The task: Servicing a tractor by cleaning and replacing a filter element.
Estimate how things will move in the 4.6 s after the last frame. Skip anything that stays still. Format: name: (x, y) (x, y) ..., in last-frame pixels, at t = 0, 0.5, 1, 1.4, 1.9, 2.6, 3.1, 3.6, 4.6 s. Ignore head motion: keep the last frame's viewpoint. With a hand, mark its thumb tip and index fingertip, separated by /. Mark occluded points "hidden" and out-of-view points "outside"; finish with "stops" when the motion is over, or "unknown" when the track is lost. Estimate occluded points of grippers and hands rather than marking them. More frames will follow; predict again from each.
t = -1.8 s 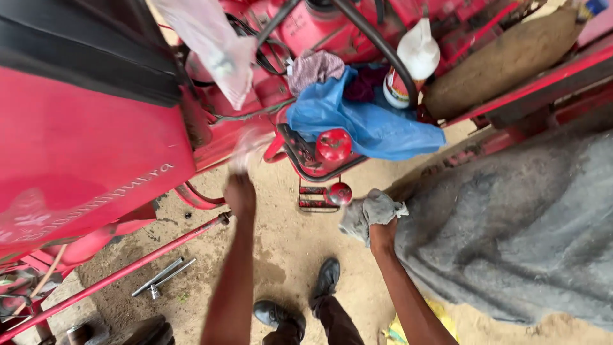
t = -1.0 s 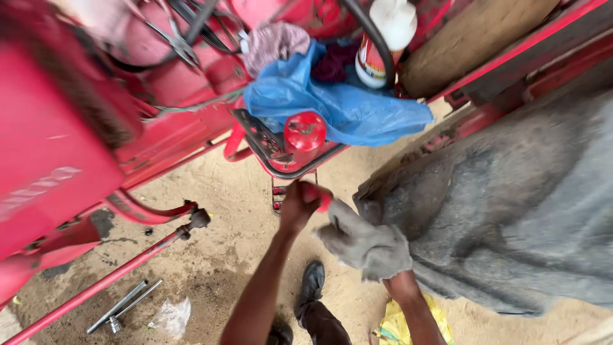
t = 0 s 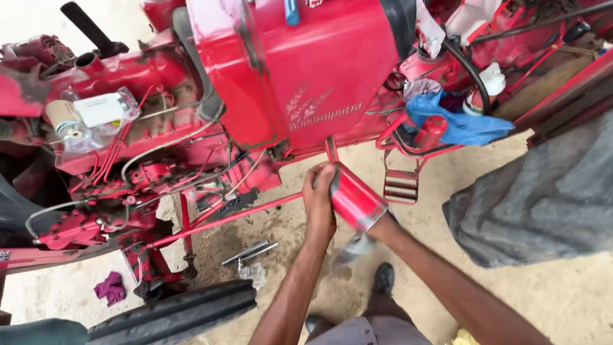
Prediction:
grey cloth rag: (354, 249) (331, 216) (306, 201) (286, 196) (283, 191) (295, 179) (276, 196) (298, 184) (276, 196)
red filter housing with dark worn base: (355, 197) (323, 177) (295, 156) (272, 155) (256, 158) (262, 166) (258, 156) (267, 167) (266, 152)
left hand: (327, 168)/(328, 165) (295, 154)/(295, 150) (271, 138)/(286, 135) (253, 137)/(261, 133) (237, 135)/(246, 135) (247, 138)/(251, 138) (233, 134)/(252, 136) (251, 140)/(259, 140) (255, 126)/(258, 125)
right hand: (348, 208)/(345, 194) (327, 176)/(321, 165) (296, 158)/(292, 145) (281, 155)/(276, 149) (256, 156)/(250, 150) (258, 169)/(257, 167) (263, 173)/(258, 162) (272, 184)/(273, 180) (272, 153)/(269, 145)

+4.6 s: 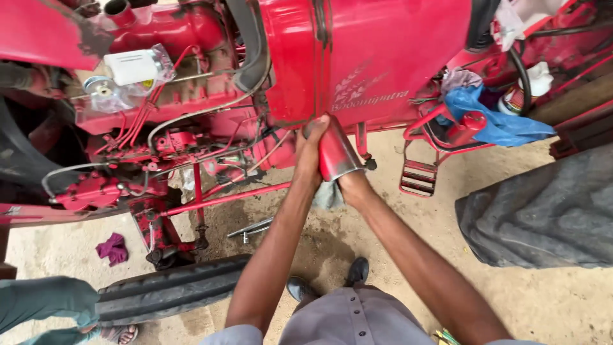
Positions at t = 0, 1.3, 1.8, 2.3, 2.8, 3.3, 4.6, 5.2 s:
grey cloth rag: (329, 195) (352, 167) (353, 165) (377, 193) (357, 181) (374, 184) (342, 206) (332, 196)
red filter housing with dark worn base: (332, 149) (321, 151) (319, 150) (300, 155) (305, 152) (313, 153) (333, 164) (332, 153)
left hand: (323, 119)/(316, 115) (308, 121)/(297, 126) (311, 125)/(288, 128) (272, 133)/(290, 133) (273, 130)/(296, 127) (279, 130)/(303, 130) (313, 135)/(310, 140) (318, 131)/(315, 124)
right hand: (330, 148)/(324, 138) (330, 183)/(320, 168) (335, 180)/(325, 170) (377, 167)/(363, 162) (376, 172)/(367, 172) (367, 180)/(350, 178) (320, 167)/(318, 151) (322, 162)/(324, 148)

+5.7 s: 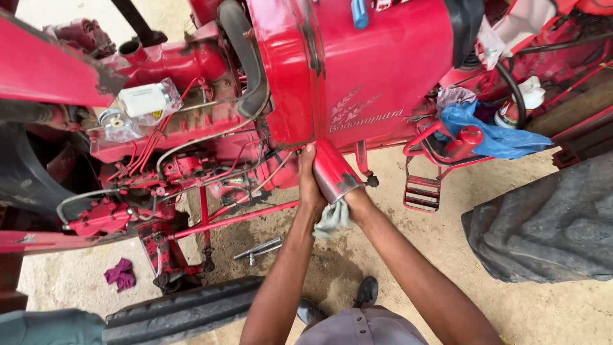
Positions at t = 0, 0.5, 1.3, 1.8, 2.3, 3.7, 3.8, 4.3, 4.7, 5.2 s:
grey cloth rag: (332, 218) (333, 222) (354, 229) (374, 191) (338, 197) (342, 208) (336, 208) (346, 221) (346, 218) (371, 211)
red filter housing with dark worn base: (334, 171) (328, 180) (283, 163) (295, 163) (321, 164) (331, 168) (331, 165) (342, 178) (335, 179) (284, 175)
left hand: (308, 148)/(313, 143) (315, 164)/(319, 163) (257, 145)/(275, 142) (264, 147)/(295, 142) (307, 156)/(316, 154) (321, 138)/(302, 137) (321, 141)/(308, 137) (339, 160)/(320, 158) (330, 158)/(325, 156) (260, 157)/(287, 153)
right hand: (329, 178)/(323, 171) (322, 178)/(318, 166) (365, 196)/(349, 192) (401, 168)/(376, 162) (340, 186)/(333, 180) (320, 159)/(311, 151) (330, 159)/(322, 151) (342, 171)/(331, 170) (319, 181)/(316, 179) (366, 178)/(358, 192)

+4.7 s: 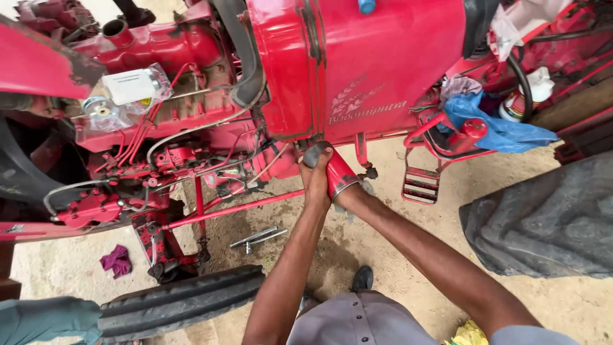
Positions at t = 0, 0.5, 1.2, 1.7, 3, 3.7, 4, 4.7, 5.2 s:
grey cloth rag: (345, 211) (371, 207) (342, 190) (361, 158) (448, 219) (531, 182) (518, 178) (506, 117) (455, 175)
red filter housing with dark worn base: (333, 172) (281, 169) (329, 165) (347, 185) (484, 162) (515, 84) (500, 102) (506, 102) (506, 102)
left hand: (329, 150)/(323, 148) (255, 150)/(284, 145) (328, 169)/(314, 157) (335, 176)/(328, 162) (496, 150)/(467, 126) (527, 93)/(510, 64) (507, 113)/(501, 86) (510, 119)/(497, 107) (440, 160)/(440, 135)
right hand: (318, 173)/(314, 171) (366, 173)/(358, 187) (340, 170)/(337, 165) (366, 141)/(340, 143) (497, 171)/(465, 167) (548, 165)/(530, 165) (531, 162)/(517, 161) (513, 129)/(500, 121) (462, 117)/(435, 107)

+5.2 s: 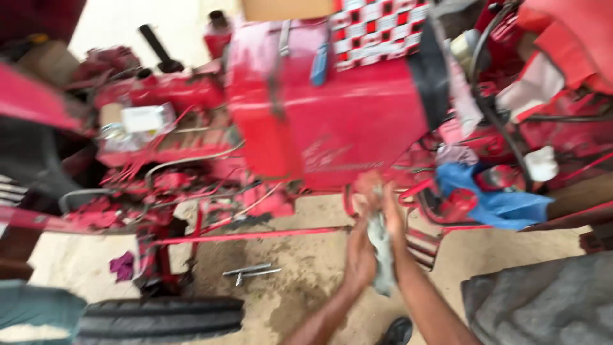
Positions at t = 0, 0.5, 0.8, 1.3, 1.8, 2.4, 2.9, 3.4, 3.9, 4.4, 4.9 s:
grey cloth rag: (380, 247) (310, 262) (264, 215) (273, 178) (303, 202) (371, 220) (397, 248) (333, 277) (175, 282) (129, 259) (125, 241)
red filter housing: (459, 204) (459, 204) (459, 204) (459, 204) (459, 204) (459, 204) (460, 215) (366, 236) (186, 224) (123, 216) (134, 199)
left hand: (364, 229)/(370, 205) (291, 236)/(292, 208) (261, 189)/(260, 174) (283, 170)/(270, 153) (310, 201)/(311, 183) (377, 196)/(379, 207) (392, 236)/(399, 218) (341, 242)/(344, 235) (151, 237)/(188, 236) (93, 231)/(132, 222) (104, 209)/(136, 212)
right hand: (396, 192)/(381, 177) (309, 196)/(284, 186) (296, 184)/(272, 180) (287, 154)/(277, 131) (297, 186)/(307, 171) (394, 249)/(389, 244) (450, 209)/(492, 203) (389, 245)/(376, 239) (164, 254)/(178, 227) (171, 121)/(176, 122) (168, 117)/(161, 95)

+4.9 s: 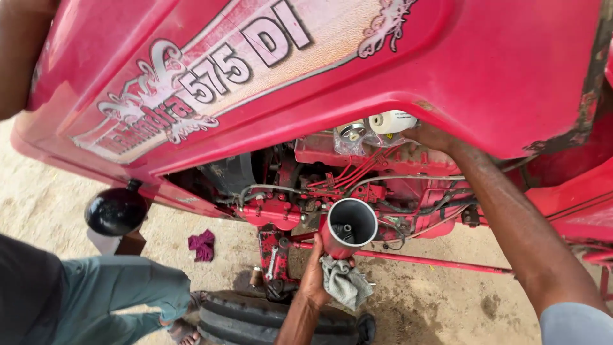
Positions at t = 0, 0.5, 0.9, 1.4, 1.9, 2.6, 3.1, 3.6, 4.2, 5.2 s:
grey cloth rag: (345, 283) (315, 281) (310, 308) (326, 318) (349, 324) (339, 337) (336, 317) outside (336, 330) outside
red filter housing: (349, 228) (329, 229) (333, 264) (341, 272) (362, 276) (363, 290) (353, 274) (365, 301) (339, 288) (310, 321)
white filter element: (393, 122) (416, 145) (349, 288) (357, 334) (412, 329) (423, 330) (404, 317) outside (360, 300) outside
left hand: (314, 236)/(348, 244) (292, 233)/(325, 243) (302, 254)/(328, 268) (315, 265)/(341, 268) (338, 273)/(354, 266) (340, 281)/(354, 273) (334, 267)/(347, 265) (342, 281)/(365, 288) (316, 283)/(333, 277) (280, 304)/(307, 293)
right hand: (401, 134)/(401, 105) (413, 175)/(441, 143) (373, 311)/(389, 253) outside/(378, 290) (421, 285)/(406, 259) (429, 283)/(406, 276) (406, 277)/(396, 243) (365, 265)/(368, 246) (344, 300)/(357, 257) outside/(326, 330)

